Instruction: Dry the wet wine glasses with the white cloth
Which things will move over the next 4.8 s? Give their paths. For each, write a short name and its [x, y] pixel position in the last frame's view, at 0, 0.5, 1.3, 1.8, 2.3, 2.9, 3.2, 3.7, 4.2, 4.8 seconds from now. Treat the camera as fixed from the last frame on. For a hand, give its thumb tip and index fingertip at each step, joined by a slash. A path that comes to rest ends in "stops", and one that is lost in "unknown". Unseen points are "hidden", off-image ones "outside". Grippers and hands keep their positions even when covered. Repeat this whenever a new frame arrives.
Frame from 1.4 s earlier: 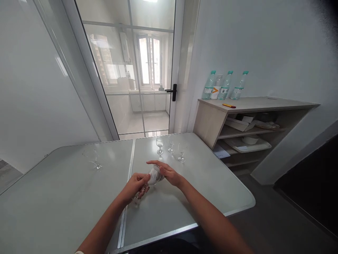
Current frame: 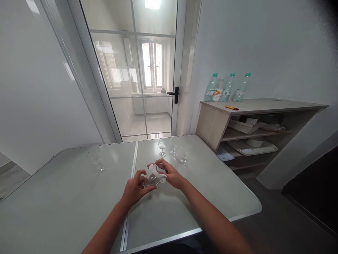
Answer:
white cloth: [156, 171] [157, 175] [158, 182] [158, 183] [157, 182] [158, 177] [155, 179] [158, 177] stops
clear wine glass: [152, 180] [152, 181] [154, 186] [154, 187] [153, 186] [154, 181] [152, 180] [154, 181] stops
left hand: [154, 187]/[147, 176] [154, 189]/[146, 184] [157, 194]/[150, 186] [158, 195]/[151, 187] [158, 193]/[150, 186] [156, 183]/[152, 178] [155, 185]/[148, 176] [157, 187]/[145, 179] [158, 188]/[147, 185] [158, 189]/[150, 186]
right hand: [158, 172]/[155, 168] [157, 181]/[152, 178] [163, 185]/[154, 185] [163, 185]/[154, 186] [162, 184]/[153, 184] [156, 177]/[154, 177] [156, 179]/[154, 178] [162, 181]/[157, 180] [158, 179]/[155, 176] [160, 181]/[154, 178]

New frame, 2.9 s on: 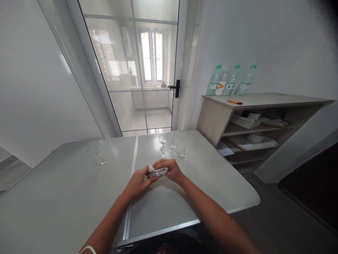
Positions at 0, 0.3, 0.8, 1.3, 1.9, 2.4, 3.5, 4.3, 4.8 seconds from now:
white cloth: [158, 171] [156, 173] [159, 171] [159, 171] [159, 172] [161, 178] hidden [159, 167] [160, 156]
clear wine glass: [155, 175] [153, 174] [154, 175] [155, 176] [156, 176] [154, 176] [155, 173] [153, 171] [153, 165]
left hand: [156, 177]/[152, 172] [156, 178]/[149, 170] [157, 180]/[146, 173] [158, 181]/[147, 179] [158, 182]/[150, 179] [156, 180]/[147, 178] [155, 176]/[146, 178] [151, 173]/[146, 180] [152, 167]/[154, 172]
right hand: [157, 171]/[155, 171] [156, 173]/[154, 172] [162, 175]/[157, 174] [159, 173]/[155, 170] [161, 175]/[155, 172] [160, 175]/[160, 177] unknown

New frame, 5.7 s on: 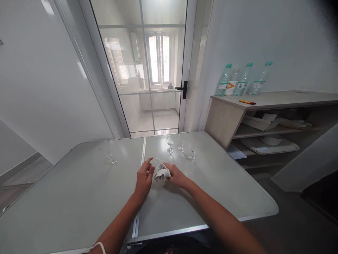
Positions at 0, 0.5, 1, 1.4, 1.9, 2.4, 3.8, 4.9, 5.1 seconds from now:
white cloth: [162, 174] [164, 181] [163, 176] [168, 161] [174, 159] [167, 164] [164, 166] [161, 168] [166, 174]
clear wine glass: [160, 171] [158, 175] [156, 172] [152, 169] [160, 170] [159, 168] [154, 169] stops
left hand: [154, 167]/[153, 159] [159, 174]/[156, 167] [154, 169]/[152, 166] [154, 173]/[147, 163] [162, 176]/[156, 165] [159, 172]/[154, 163] [158, 172]/[149, 161] [152, 166]/[149, 161] [150, 165]/[147, 161]
right hand: [164, 177]/[163, 174] [162, 183]/[162, 181] [161, 176]/[162, 176] [169, 157]/[166, 158] [167, 163]/[169, 162] [168, 169]/[164, 165] [167, 158]/[162, 164] [161, 176]/[160, 177] [169, 177]/[166, 176]

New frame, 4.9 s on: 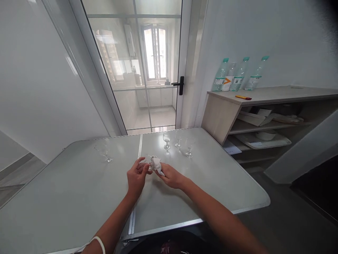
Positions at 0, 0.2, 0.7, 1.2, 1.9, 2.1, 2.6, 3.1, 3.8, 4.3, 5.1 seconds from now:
white cloth: [156, 165] [162, 171] [157, 178] [156, 176] [172, 166] [172, 166] [150, 179] [152, 176] [152, 164] [155, 172] [151, 174]
clear wine glass: [148, 164] [149, 165] [150, 165] [155, 163] [176, 148] [177, 147] [175, 150] stops
clear wine glass: [105, 150] [105, 150] [105, 150] [105, 150] [105, 150] [105, 150] [102, 152] [108, 152] [146, 167] [150, 176] [143, 180]
left hand: [147, 164]/[145, 159] [146, 163]/[142, 158] [153, 167]/[146, 157] [156, 165]/[150, 156] [109, 151]/[104, 150] [99, 160]/[87, 153] [111, 160]/[97, 156] [111, 154]/[109, 153] [147, 172]/[147, 162] [152, 180]/[153, 170] [149, 174]/[143, 184]
right hand: [156, 174]/[155, 175] [165, 174]/[162, 174] [163, 185]/[152, 174] [163, 182]/[156, 174] [175, 169]/[174, 156] [175, 169]/[174, 157] [156, 182]/[149, 173] [155, 172]/[157, 174] [159, 173]/[154, 167] [157, 173]/[151, 159] [154, 184]/[148, 165]

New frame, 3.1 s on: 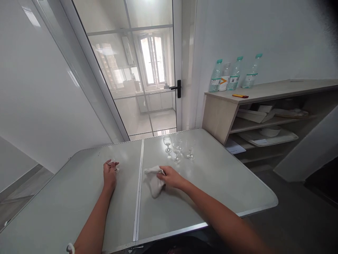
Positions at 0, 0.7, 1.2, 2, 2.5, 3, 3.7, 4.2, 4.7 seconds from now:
white cloth: [154, 181] [153, 169] [156, 176] [153, 179] [156, 175] [157, 174] [155, 180] [157, 188] [160, 173]
clear wine glass: [110, 159] [147, 171] [152, 180] [145, 185] [148, 180] [151, 176] [149, 181] [145, 191] [151, 176]
left hand: [114, 161]/[113, 159] [149, 176]/[150, 167] [155, 184]/[155, 174] [151, 179]/[146, 189] [151, 182]/[147, 187] [155, 183]/[153, 173] [154, 184]/[152, 178] [149, 180]/[143, 193] [152, 180]/[152, 180]
right hand: [157, 176]/[159, 178] [161, 177]/[155, 171] [159, 177]/[153, 164] [156, 189]/[149, 170] [162, 183]/[148, 177] [158, 181]/[154, 164] [156, 182]/[152, 166] [157, 196]/[147, 177] [163, 165]/[158, 159]

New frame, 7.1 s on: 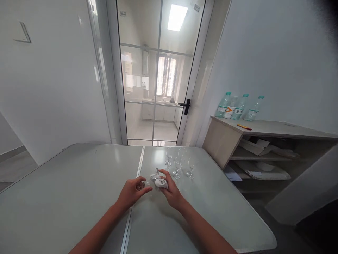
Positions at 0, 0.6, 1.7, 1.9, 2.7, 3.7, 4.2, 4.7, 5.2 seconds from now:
white cloth: [160, 181] [159, 188] [162, 193] [162, 192] [160, 186] [155, 184] [156, 186] [154, 194] [158, 196]
clear wine glass: [149, 184] [152, 188] [155, 195] [156, 190] [155, 187] [149, 180] [147, 183] stops
left hand: [152, 189]/[147, 184] [154, 192]/[149, 188] [151, 198]/[150, 194] [151, 197]/[148, 190] [151, 191]/[153, 181] [149, 179]/[148, 174] [152, 184]/[149, 173] [149, 188]/[148, 174] [144, 193]/[149, 175]
right hand: [160, 187]/[158, 173] [157, 194]/[153, 177] [159, 189]/[156, 192] unknown

